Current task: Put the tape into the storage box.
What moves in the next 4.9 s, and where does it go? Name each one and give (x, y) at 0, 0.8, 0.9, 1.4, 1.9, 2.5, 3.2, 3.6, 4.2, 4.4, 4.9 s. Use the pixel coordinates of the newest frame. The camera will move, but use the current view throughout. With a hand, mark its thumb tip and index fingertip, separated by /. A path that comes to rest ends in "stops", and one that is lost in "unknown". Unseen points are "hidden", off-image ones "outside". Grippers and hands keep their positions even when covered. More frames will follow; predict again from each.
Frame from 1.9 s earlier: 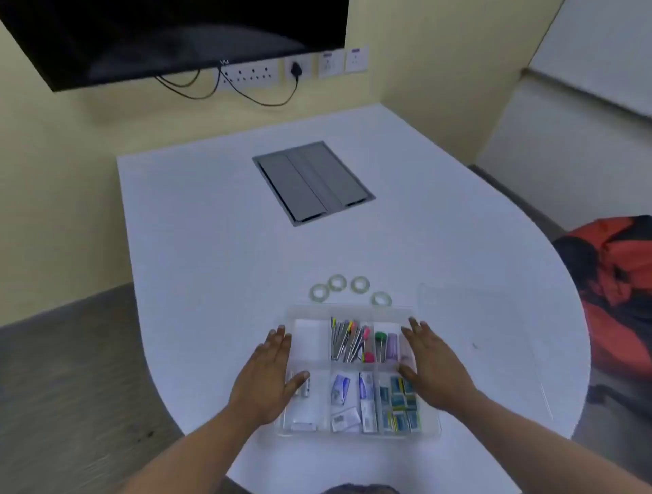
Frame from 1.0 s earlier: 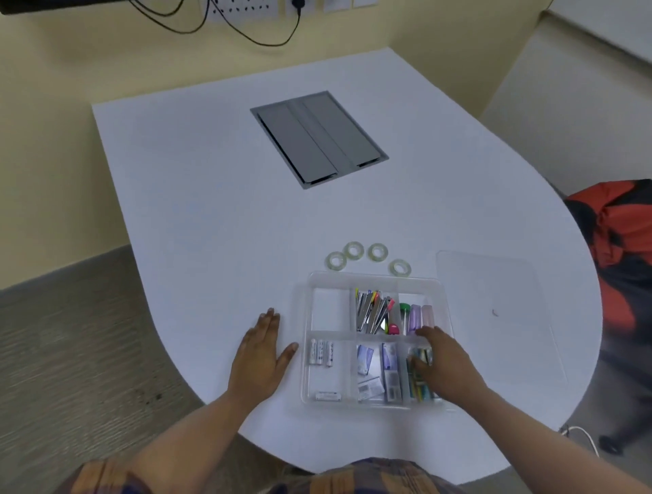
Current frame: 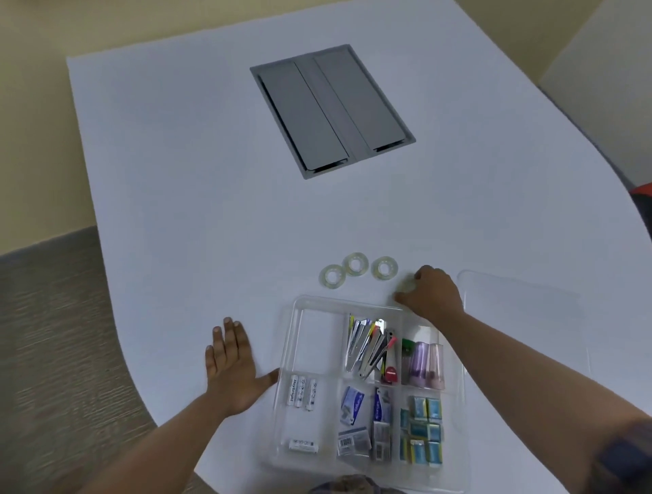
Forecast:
clear tape roll: (407, 284) (322, 343) (324, 347) (328, 355) stops
clear tape roll: (332, 276) (332, 276) (332, 276) (332, 276) (332, 276) (335, 275) (314, 275) (321, 329) stops
left hand: (281, 368)/(233, 323) (284, 367)/(234, 322) (284, 367)/(234, 322) (284, 368)/(234, 323) (280, 360)/(233, 321) (354, 284)/(331, 268) (328, 284)/(313, 256) (324, 342)/(319, 333) (338, 316)/(327, 310) (353, 282)/(344, 272) (363, 281)/(362, 257)
right hand: (395, 297)/(416, 282) (329, 357)/(324, 348) (342, 360)/(333, 356) (341, 370)/(335, 363) (368, 348)/(383, 304) (373, 347)/(384, 305) stops

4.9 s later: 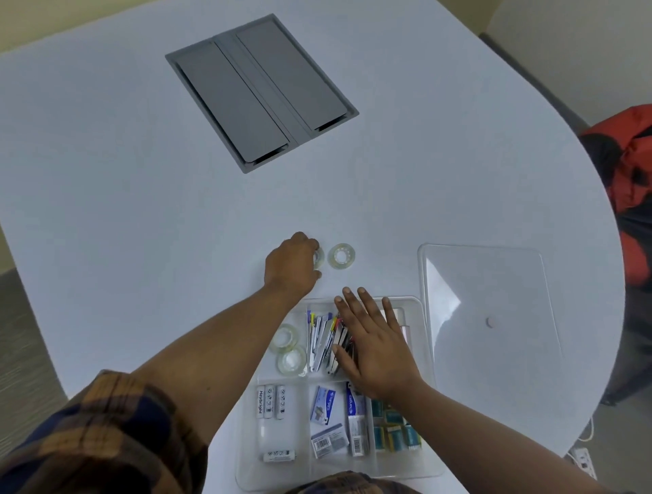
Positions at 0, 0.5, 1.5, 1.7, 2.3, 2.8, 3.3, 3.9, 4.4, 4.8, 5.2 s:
clear tape roll: (316, 256) (308, 249) (274, 364) stops
clear tape roll: (341, 256) (341, 256) (341, 256) (341, 256) (342, 256) (280, 315) (289, 323) (276, 332) (272, 330) (270, 328) (267, 326)
left hand: (320, 273)/(316, 248) (306, 263)/(304, 254) (273, 341)/(259, 329) (244, 327)/(222, 307) (248, 356)/(215, 314) (252, 363)/(218, 313) (253, 369)/(215, 313) stops
right hand: (336, 340)/(341, 295) (336, 340)/(341, 295) (336, 342)/(342, 296) (329, 326)/(342, 293) (346, 268)/(338, 241) (287, 333)/(284, 316) (300, 337)/(292, 327) (300, 340)/(278, 325) (294, 337)/(273, 328) (285, 334)/(264, 327) (283, 332)/(280, 324)

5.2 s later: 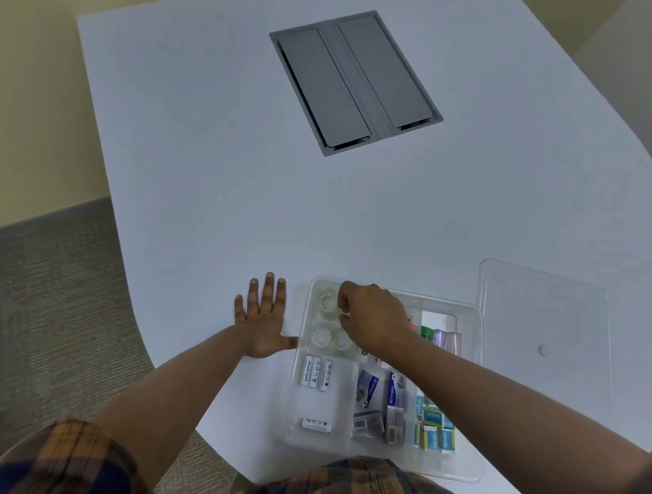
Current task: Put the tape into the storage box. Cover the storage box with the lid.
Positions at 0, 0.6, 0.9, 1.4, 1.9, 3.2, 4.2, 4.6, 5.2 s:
clear tape roll: (322, 336) (343, 333) (333, 341) stops
clear plastic lid: (543, 349) (543, 349) (543, 349) (543, 349) (543, 349) (543, 352) (571, 278) (531, 256) (414, 341)
left hand: (304, 342)/(281, 280) (303, 341)/(281, 280) (303, 340)/(281, 280) (303, 341)/(280, 280) (303, 341)/(281, 279) (291, 317)/(272, 287) (360, 353)/(336, 297) (346, 280)/(302, 223) (315, 332)/(317, 325)
right hand: (344, 310)/(342, 302) (357, 312)/(345, 298) (356, 325)/(345, 311) (347, 324)/(339, 314) (351, 316)/(343, 318) (508, 400)/(505, 389) (632, 368)/(636, 357) outside (543, 329)/(581, 299)

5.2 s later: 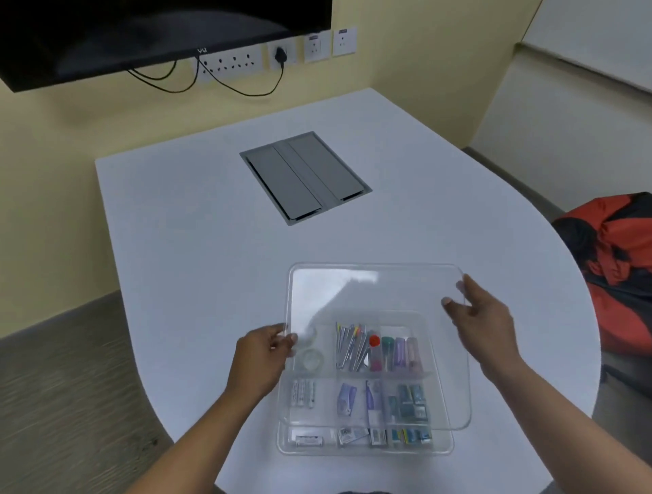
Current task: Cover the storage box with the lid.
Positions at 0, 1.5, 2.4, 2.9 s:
clear plastic lid: (375, 343) (360, 375) (360, 337) (361, 316)
clear compartment storage box: (362, 380) (362, 380) (361, 355) (360, 335)
left hand: (291, 335)/(292, 331) (294, 472)/(289, 349) (298, 366)/(301, 282) (301, 346)/(304, 268)
right hand: (445, 299)/(464, 276) (425, 472)/(407, 354) (405, 364)/(414, 286) (402, 339)/(409, 267)

